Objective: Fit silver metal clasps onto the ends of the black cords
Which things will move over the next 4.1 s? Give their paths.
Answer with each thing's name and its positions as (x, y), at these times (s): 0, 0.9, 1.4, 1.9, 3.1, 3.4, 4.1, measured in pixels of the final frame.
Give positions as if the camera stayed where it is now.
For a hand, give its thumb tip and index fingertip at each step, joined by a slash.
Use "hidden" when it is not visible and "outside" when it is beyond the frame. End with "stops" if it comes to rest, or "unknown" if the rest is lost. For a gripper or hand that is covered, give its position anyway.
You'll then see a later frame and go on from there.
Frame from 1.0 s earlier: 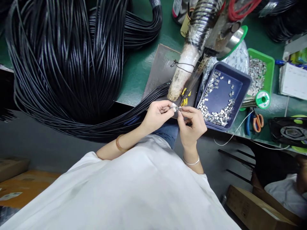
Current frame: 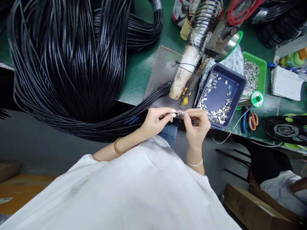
black cord: (165, 115) (165, 110) (168, 107) (168, 114) hidden hidden hidden
black cord: hidden hidden hidden hidden (153, 117) (177, 120) (169, 118)
silver metal clasp: (180, 114) (181, 109) (181, 107) (182, 116) hidden hidden hidden
silver metal clasp: hidden hidden hidden hidden hidden (202, 108) (182, 114)
thin silver solder wire: (226, 139) (226, 138) (228, 136) (230, 135) (216, 99) (231, 137) (230, 139)
left hand: (176, 115)/(177, 117) (177, 112)/(178, 112) (180, 109)/(178, 110) (179, 117)/(179, 117) (161, 121)/(165, 112) (187, 124)/(186, 123) (180, 117)/(180, 119)
right hand: (185, 115)/(186, 117) (190, 115)/(191, 112) (182, 111)/(182, 111) (194, 117)/(195, 116) (213, 109)/(215, 114) (204, 112)/(204, 113) (183, 117)/(181, 116)

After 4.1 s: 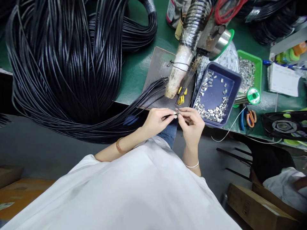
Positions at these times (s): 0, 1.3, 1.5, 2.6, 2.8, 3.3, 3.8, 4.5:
black cord: (166, 117) (163, 106) (163, 106) (163, 106) (163, 107) (163, 108) (162, 108) (162, 112)
silver metal clasp: (178, 112) (176, 106) (176, 106) (176, 106) (176, 106) (177, 106) (176, 106) (177, 110)
left hand: (176, 116)/(177, 117) (177, 108)/(175, 108) (177, 107)/(175, 107) (174, 107)/(173, 108) (174, 108)/(174, 110) (174, 109)/(174, 111) (175, 108)/(175, 109) (173, 113)/(175, 116)

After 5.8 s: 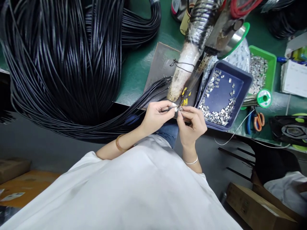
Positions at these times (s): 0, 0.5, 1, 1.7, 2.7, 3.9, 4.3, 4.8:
black cord: hidden hidden hidden (162, 126) (165, 115) (163, 114) (164, 110) (166, 109)
thin silver solder wire: (230, 139) (231, 140) (231, 139) (237, 131) (233, 144) (229, 146) (231, 143) (231, 141)
left hand: (178, 110)/(178, 111) (176, 115)/(176, 116) (161, 101)/(163, 98) (174, 128)/(172, 129) (179, 117)/(175, 117) (178, 117)/(174, 117) (179, 114)/(176, 114) (179, 112)/(177, 111)
right hand: (179, 114)/(180, 114) (190, 117)/(190, 117) (215, 104)/(217, 106) (212, 103)/(212, 104) (180, 116)/(179, 114) (191, 119)/(188, 116) (184, 119)/(183, 118) (181, 116)/(181, 117)

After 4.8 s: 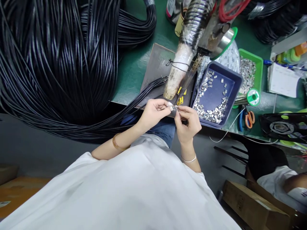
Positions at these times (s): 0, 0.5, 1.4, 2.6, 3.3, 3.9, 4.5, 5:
left hand: (175, 110)/(173, 109) (174, 107)/(174, 108) (175, 109)/(173, 109) (173, 114)/(170, 115) (176, 110)/(171, 113) (173, 115)/(172, 116) (174, 112)/(173, 113) (175, 113)/(172, 112)
right hand: (177, 114)/(178, 114) (177, 112)/(177, 113) (176, 112)/(176, 112) (177, 115)/(177, 113) (175, 114)/(175, 113) (176, 114)/(175, 115) (191, 115)/(194, 111) (177, 112)/(177, 113)

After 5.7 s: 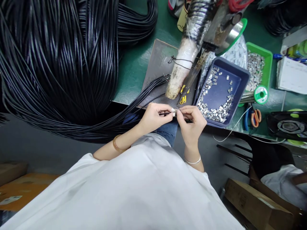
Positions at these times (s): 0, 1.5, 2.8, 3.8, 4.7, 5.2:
left hand: (175, 115)/(176, 114) (176, 113)/(173, 113) (173, 119)/(172, 119) (177, 109)/(174, 111) (177, 108)/(174, 108) (177, 115)/(172, 116)

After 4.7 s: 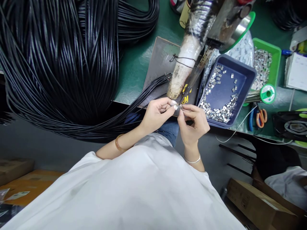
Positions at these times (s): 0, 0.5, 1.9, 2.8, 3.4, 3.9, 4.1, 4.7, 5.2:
black cord: hidden hidden hidden hidden hidden hidden hidden (167, 124) (162, 112)
silver metal clasp: (179, 107) (178, 113) (180, 106) (179, 107) (179, 108) hidden hidden hidden hidden
thin silver solder wire: (231, 137) (231, 138) (230, 137) (231, 136) (230, 138) (217, 141) (217, 140) (223, 94) (232, 143)
left hand: (179, 108)/(176, 109) (178, 116)/(173, 116) (177, 111)/(177, 109) (176, 110)/(178, 111) (175, 114)/(177, 115) (162, 124)/(165, 123) (157, 100)/(159, 98) (179, 130)/(180, 129) (179, 115)/(172, 114)
right hand: (180, 113)/(181, 114) (181, 116)/(180, 117) (181, 114)/(181, 113) (180, 113)/(181, 113) (182, 116)/(184, 116) (239, 116)/(246, 114) (219, 111)/(220, 114) (223, 109)/(223, 111) (181, 114)/(180, 114)

